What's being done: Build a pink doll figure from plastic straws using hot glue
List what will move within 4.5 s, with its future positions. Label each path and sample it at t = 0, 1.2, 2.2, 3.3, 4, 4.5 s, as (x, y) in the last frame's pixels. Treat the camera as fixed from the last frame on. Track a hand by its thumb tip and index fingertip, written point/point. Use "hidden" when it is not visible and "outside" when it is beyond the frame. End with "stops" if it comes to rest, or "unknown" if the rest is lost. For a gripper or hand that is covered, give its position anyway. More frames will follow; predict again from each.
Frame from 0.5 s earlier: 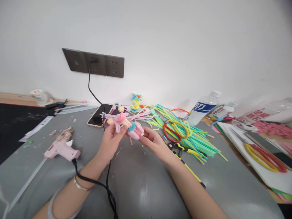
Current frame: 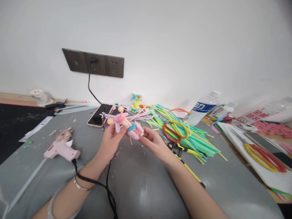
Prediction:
pink doll figure: (128, 125) (120, 120) (141, 140) (140, 140) (144, 152) (144, 186)
left hand: (128, 125)/(129, 124) (119, 119)/(119, 118) (141, 137)/(142, 138) (141, 136)/(141, 136) (145, 149)/(144, 149) (146, 192)/(147, 189)
right hand: (138, 136)/(138, 137) (143, 145)/(144, 147) (142, 132)/(143, 134) (145, 129)/(145, 132) (153, 123)/(154, 126) (175, 115)/(176, 116)

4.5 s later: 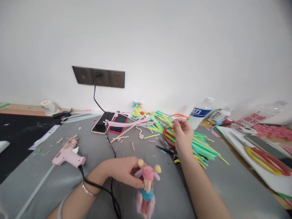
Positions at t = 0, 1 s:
pink doll figure: (147, 190) (141, 151)
left hand: (150, 195)/(151, 193) (144, 146)/(145, 146)
right hand: (174, 120)/(175, 121) (147, 136)/(148, 139)

